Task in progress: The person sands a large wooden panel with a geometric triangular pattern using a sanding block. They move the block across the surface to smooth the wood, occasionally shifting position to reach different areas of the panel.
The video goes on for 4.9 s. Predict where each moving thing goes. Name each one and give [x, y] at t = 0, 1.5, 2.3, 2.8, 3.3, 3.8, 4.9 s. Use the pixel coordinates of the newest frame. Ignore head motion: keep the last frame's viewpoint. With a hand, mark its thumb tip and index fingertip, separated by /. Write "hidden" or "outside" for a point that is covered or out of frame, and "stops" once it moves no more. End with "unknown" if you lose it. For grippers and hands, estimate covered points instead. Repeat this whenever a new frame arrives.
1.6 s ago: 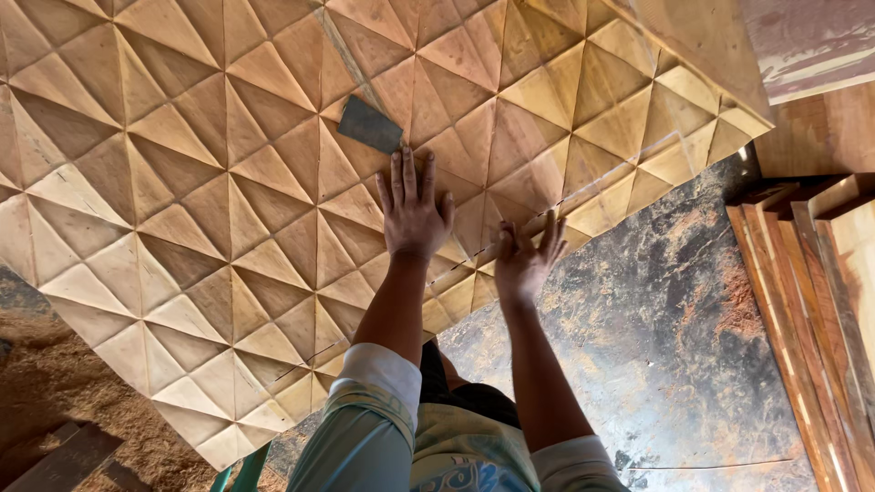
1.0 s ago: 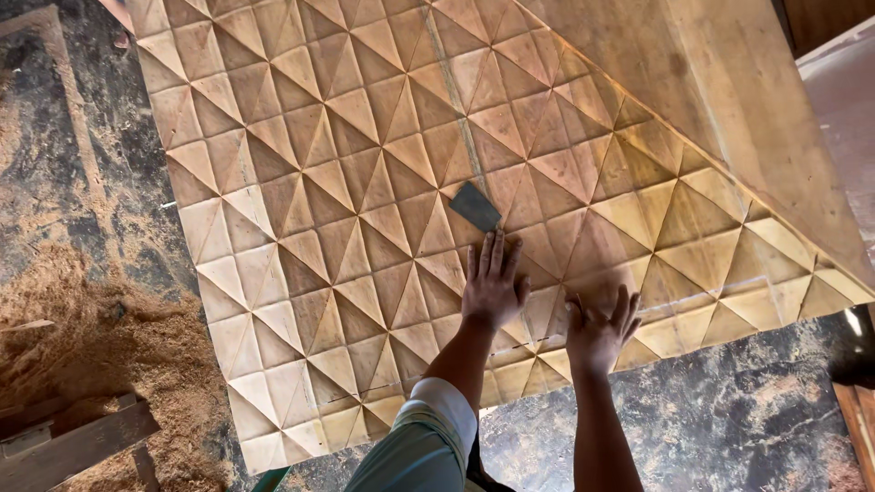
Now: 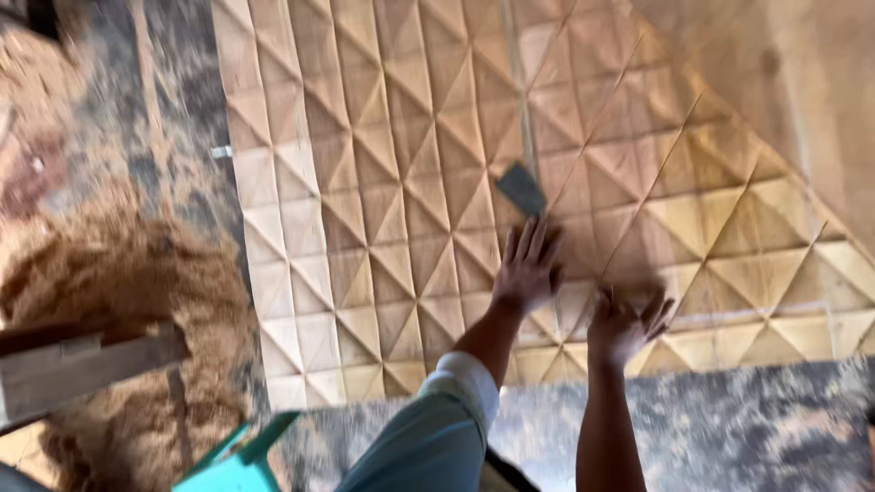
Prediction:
right hand: [599, 292]/[606, 296] [601, 325]/[607, 325] [603, 318]/[611, 315] [604, 317]/[619, 307] [604, 312]/[609, 300] [561, 342]/[602, 305] [546, 339]/[594, 308]

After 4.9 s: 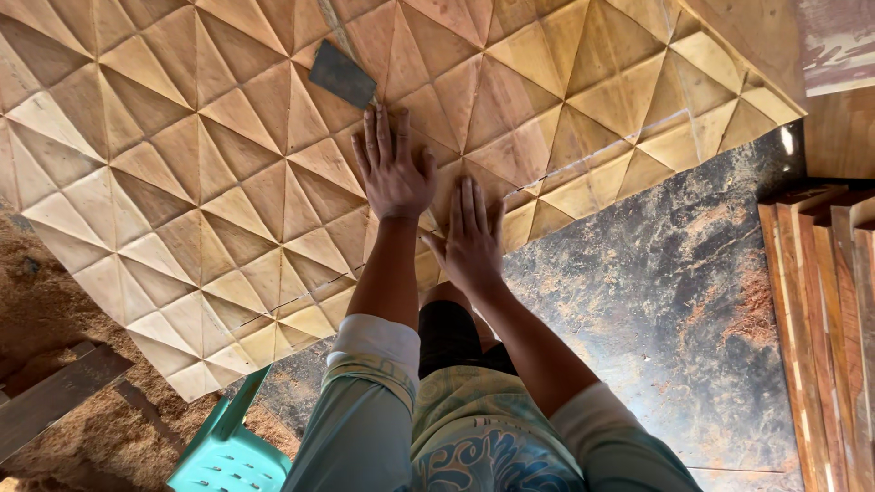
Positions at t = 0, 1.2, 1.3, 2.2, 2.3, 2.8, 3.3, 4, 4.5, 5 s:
right hand: [424, 238]/[461, 190] [420, 235]/[461, 192] [425, 236]/[461, 196] [416, 237]/[450, 202] [416, 226]/[453, 191] [406, 222]/[455, 188] [408, 228]/[456, 195] [415, 228]/[458, 195] [418, 226]/[462, 193] [425, 240]/[473, 209]

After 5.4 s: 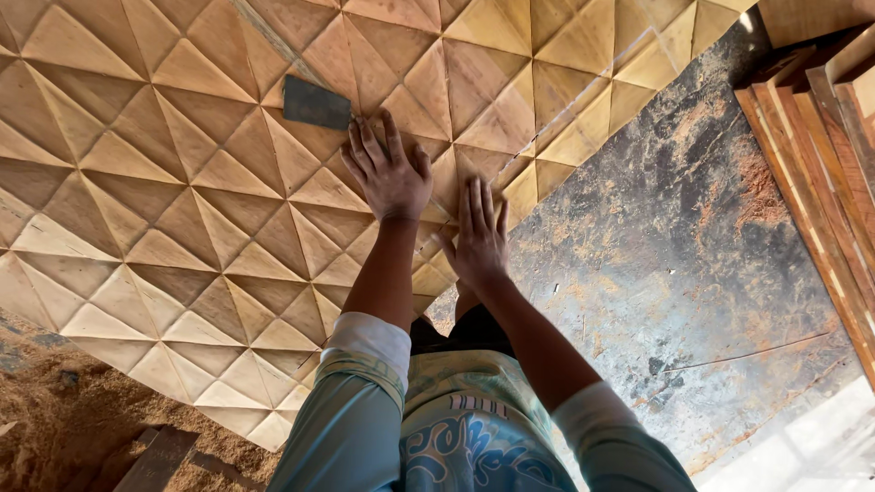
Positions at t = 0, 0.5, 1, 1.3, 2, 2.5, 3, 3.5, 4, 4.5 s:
small reddish-brown sanding block: hidden hidden hidden hidden hidden hidden hidden [467, 206] [497, 185] [487, 201]
right hand: [434, 233]/[470, 188] [430, 231]/[465, 186] [435, 231]/[465, 185] [436, 237]/[468, 193] [432, 226]/[463, 188] [428, 226]/[459, 180] [431, 219]/[459, 174] [445, 203]/[474, 163] [490, 189]/[493, 171] [497, 204]/[489, 189]

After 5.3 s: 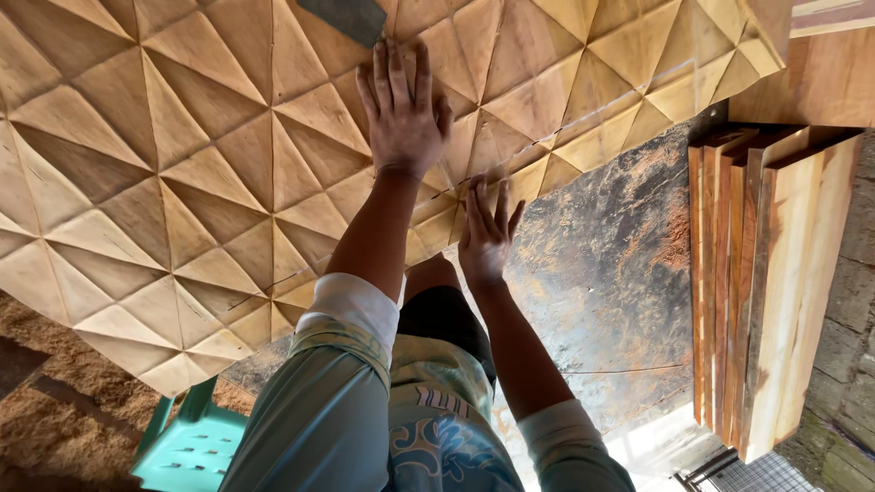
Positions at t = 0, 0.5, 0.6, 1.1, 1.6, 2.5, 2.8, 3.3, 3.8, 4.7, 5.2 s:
small reddish-brown sanding block: [477, 190] [484, 160] [481, 185] [486, 154] [483, 174] [649, 239] [707, 235] [756, 184] outside outside outside
left hand: [440, 94]/[418, 39] [441, 92]/[418, 37] [441, 96]/[417, 39] [440, 95]/[417, 39] [442, 91]/[419, 34] [512, 200]/[504, 149] [586, 216]/[603, 171] [528, 177]/[488, 149] [641, 78]/[632, 21] [740, 68]/[686, 69] outside/[697, 23]
right hand: [473, 196]/[473, 171] [473, 198]/[473, 169] [472, 195]/[473, 167] [477, 194]/[475, 165] [478, 188]/[473, 156] [661, 241]/[661, 220] [715, 238]/[709, 218] [757, 192]/[752, 174] outside outside outside

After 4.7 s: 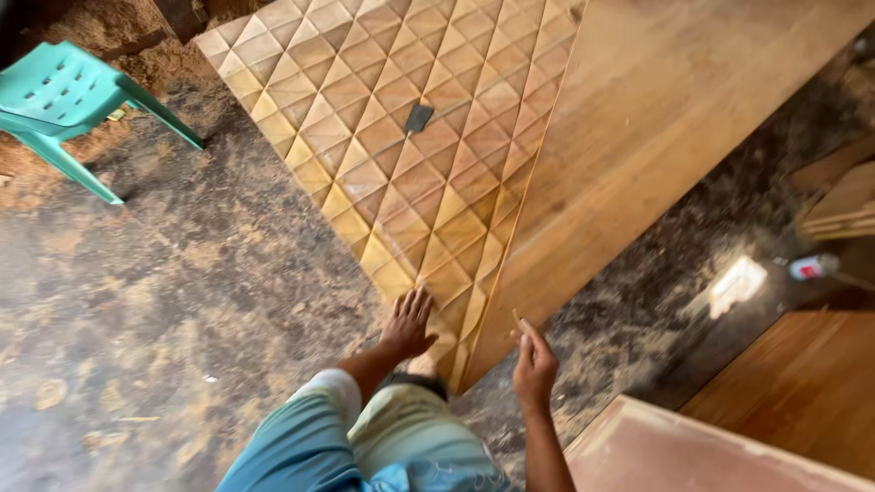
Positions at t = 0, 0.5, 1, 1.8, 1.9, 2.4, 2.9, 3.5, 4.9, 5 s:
small reddish-brown sanding block: [520, 323] [585, 329] [551, 255] [472, 196] [445, 190] hidden hidden hidden [360, 180] [358, 178]
left hand: [438, 335]/[428, 292] [471, 309]/[449, 278] [473, 289]/[445, 275] [403, 213]/[370, 208] stops
right hand: [526, 338]/[523, 321] [592, 329]/[586, 318] [554, 257]/[551, 254] [473, 200]/[460, 196] [448, 193]/[435, 189] [382, 181]/[364, 178] stops

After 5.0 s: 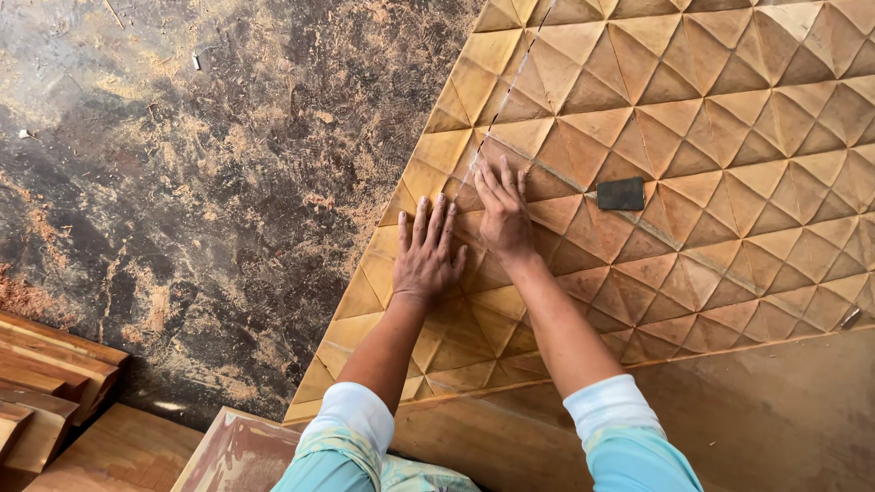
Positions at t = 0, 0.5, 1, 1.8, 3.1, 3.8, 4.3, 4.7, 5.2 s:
small reddish-brown sanding block: [484, 167] [479, 168] [479, 164] [477, 158] [470, 162] [478, 167] [471, 139] [473, 140] [486, 161]
right hand: [495, 201]/[478, 175] [486, 196]/[474, 171] [484, 200]/[474, 170] [477, 180]/[472, 150] [466, 178]/[465, 149] [482, 176]/[470, 150] [484, 169]/[469, 144] [480, 165]/[471, 141] [486, 168]/[494, 169]

